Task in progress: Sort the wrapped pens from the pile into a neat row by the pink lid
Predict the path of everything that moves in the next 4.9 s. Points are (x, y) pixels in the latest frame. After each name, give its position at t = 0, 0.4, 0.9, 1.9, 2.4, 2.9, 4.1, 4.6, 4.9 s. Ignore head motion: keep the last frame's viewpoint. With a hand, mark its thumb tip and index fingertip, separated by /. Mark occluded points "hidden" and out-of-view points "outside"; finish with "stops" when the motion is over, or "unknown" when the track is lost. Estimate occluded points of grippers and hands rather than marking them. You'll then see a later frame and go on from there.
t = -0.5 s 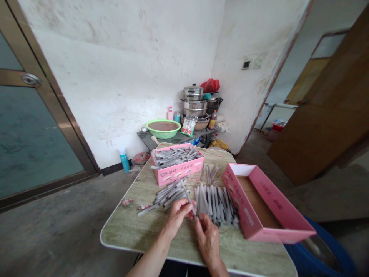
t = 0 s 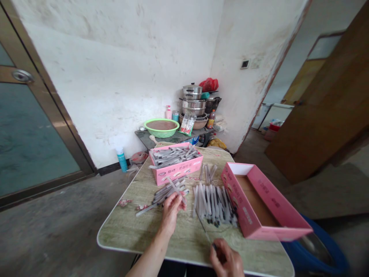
translucent grey pen: (176, 190) (201, 193) (201, 195) hidden hidden hidden hidden hidden hidden
translucent grey pen: hidden hidden hidden (178, 198) (193, 215) (193, 203) (191, 199) stops
thin black-tipped pen refill: (206, 233) (222, 210) hidden hidden hidden hidden hidden hidden hidden
left hand: (181, 197)/(184, 195) (205, 204)/(204, 199) (214, 204)/(212, 197) (175, 198)/(178, 199) (187, 212)/(188, 212) (195, 204)/(198, 202) (195, 204)/(197, 206) stops
right hand: (211, 247)/(212, 251) (223, 215)/(223, 219) (220, 208)/(223, 210) (204, 225)/(201, 224) (211, 221)/(205, 217) (205, 220)/(200, 228) (199, 221)/(197, 228) stops

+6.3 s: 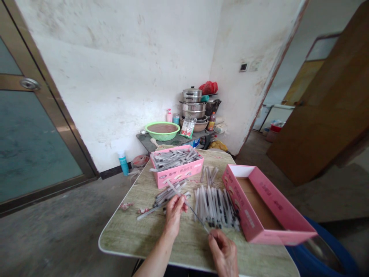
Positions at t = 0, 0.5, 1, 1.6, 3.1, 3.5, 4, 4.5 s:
translucent grey pen: (176, 192) (192, 201) (190, 202) (198, 203) stops
left hand: (184, 198)/(186, 198) (197, 210)/(199, 210) (195, 207)/(194, 211) (199, 212)/(202, 212) (194, 209)/(196, 204) (196, 212)/(200, 205) (175, 201)/(179, 202) (180, 208)/(182, 209)
right hand: (210, 234)/(209, 244) (205, 222)/(202, 228) (202, 223)/(198, 227) (205, 223)/(202, 233) (226, 212)/(227, 217) (207, 224)/(205, 220) (202, 227)/(199, 227) (201, 227)/(199, 227)

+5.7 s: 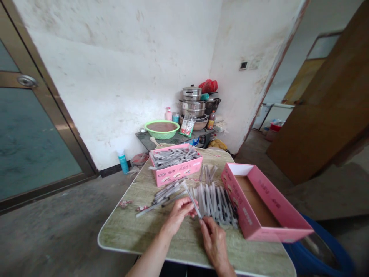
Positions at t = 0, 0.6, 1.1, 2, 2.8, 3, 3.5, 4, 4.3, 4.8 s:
translucent grey pen: (193, 201) (192, 203) (192, 203) (191, 202) (189, 200) (186, 197) (188, 200) (165, 191) (181, 193) (193, 204)
left hand: (194, 204)/(197, 203) (194, 204)/(196, 204) (195, 204)/(195, 206) (194, 203)/(195, 205) (193, 202)/(193, 203) (189, 199)/(190, 201) (192, 202)/(193, 203) (169, 193)/(170, 190) (183, 197)/(183, 192) (192, 205)/(194, 199)
right hand: (202, 223)/(200, 225) (202, 223)/(199, 222) (201, 222)/(200, 224) (200, 222)/(199, 224) (201, 223)/(199, 225) (202, 225)/(200, 227) (201, 225)/(197, 224) (207, 226)/(205, 231) (209, 224)/(208, 229) (202, 222)/(202, 229)

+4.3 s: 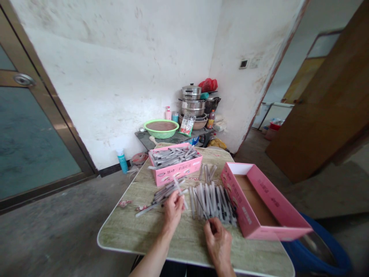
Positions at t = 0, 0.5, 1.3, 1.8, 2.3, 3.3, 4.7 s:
translucent grey pen: (180, 192) (192, 203) (193, 202) (193, 202) (191, 202) hidden hidden
left hand: (182, 196)/(182, 191) (192, 204)/(194, 198) (193, 209)/(195, 199) (192, 207)/(194, 199) (171, 197)/(174, 195) (189, 200)/(190, 200) (194, 203)/(195, 204)
right hand: (208, 223)/(207, 228) (201, 221)/(201, 227) (201, 219)/(200, 222) (203, 222)/(202, 222) (202, 222)/(201, 223) (203, 221)/(200, 226) (199, 221)/(199, 222)

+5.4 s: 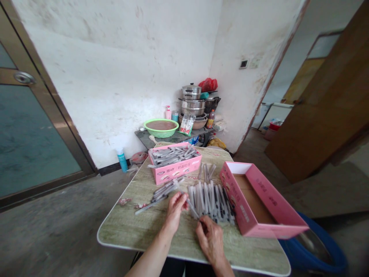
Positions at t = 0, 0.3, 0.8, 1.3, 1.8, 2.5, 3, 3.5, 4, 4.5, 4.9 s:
translucent grey pen: (183, 197) (181, 194) (172, 191) (187, 196) (191, 200) (192, 199) (192, 199) hidden hidden hidden hidden
thin black-tipped pen refill: hidden (195, 214) (192, 212) (200, 208) hidden hidden hidden hidden hidden hidden hidden
left hand: (187, 196)/(188, 197) (185, 195)/(186, 196) (177, 192)/(178, 191) (191, 200)/(189, 196) (191, 203)/(191, 197) (194, 205)/(193, 196) (197, 208)/(193, 193) (198, 209)/(195, 193) (202, 210)/(199, 193) unknown
right hand: (200, 222)/(199, 227) (202, 222)/(199, 222) (201, 224)/(200, 229) (204, 219)/(204, 223) (198, 217)/(200, 223) (201, 219)/(202, 219) (218, 219)/(216, 215) (252, 219)/(256, 222) (254, 219)/(258, 226) (253, 221)/(261, 217) (215, 223)/(214, 218)

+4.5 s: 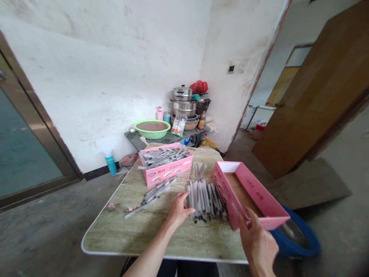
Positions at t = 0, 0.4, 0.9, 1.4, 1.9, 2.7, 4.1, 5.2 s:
translucent grey pen: hidden hidden hidden (175, 186) (182, 197) (182, 199) (170, 192) (186, 199)
thin black-tipped pen refill: hidden hidden hidden hidden hidden hidden (184, 213) (197, 209)
right hand: (240, 215)/(247, 211) (205, 220)/(204, 215) (198, 223)/(196, 220) (198, 222)/(195, 220) (190, 218)/(186, 221) (189, 217)/(188, 222) (191, 224)/(190, 229) (197, 214)/(198, 219)

